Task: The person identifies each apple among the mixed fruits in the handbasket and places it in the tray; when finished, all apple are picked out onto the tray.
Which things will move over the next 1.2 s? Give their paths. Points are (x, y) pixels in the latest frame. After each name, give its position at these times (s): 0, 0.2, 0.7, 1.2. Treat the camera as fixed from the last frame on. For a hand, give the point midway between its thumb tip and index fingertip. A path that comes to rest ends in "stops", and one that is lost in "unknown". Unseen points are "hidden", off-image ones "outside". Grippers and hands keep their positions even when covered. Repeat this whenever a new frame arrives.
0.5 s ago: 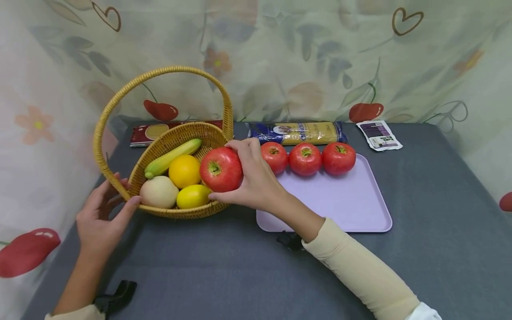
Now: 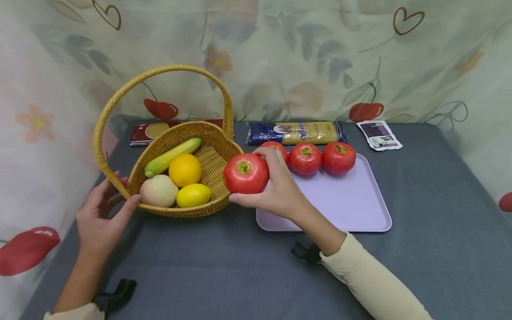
red apple: (246, 174) (255, 177) (272, 181) (272, 192)
right hand: (243, 174) (253, 175) (269, 179) (270, 190)

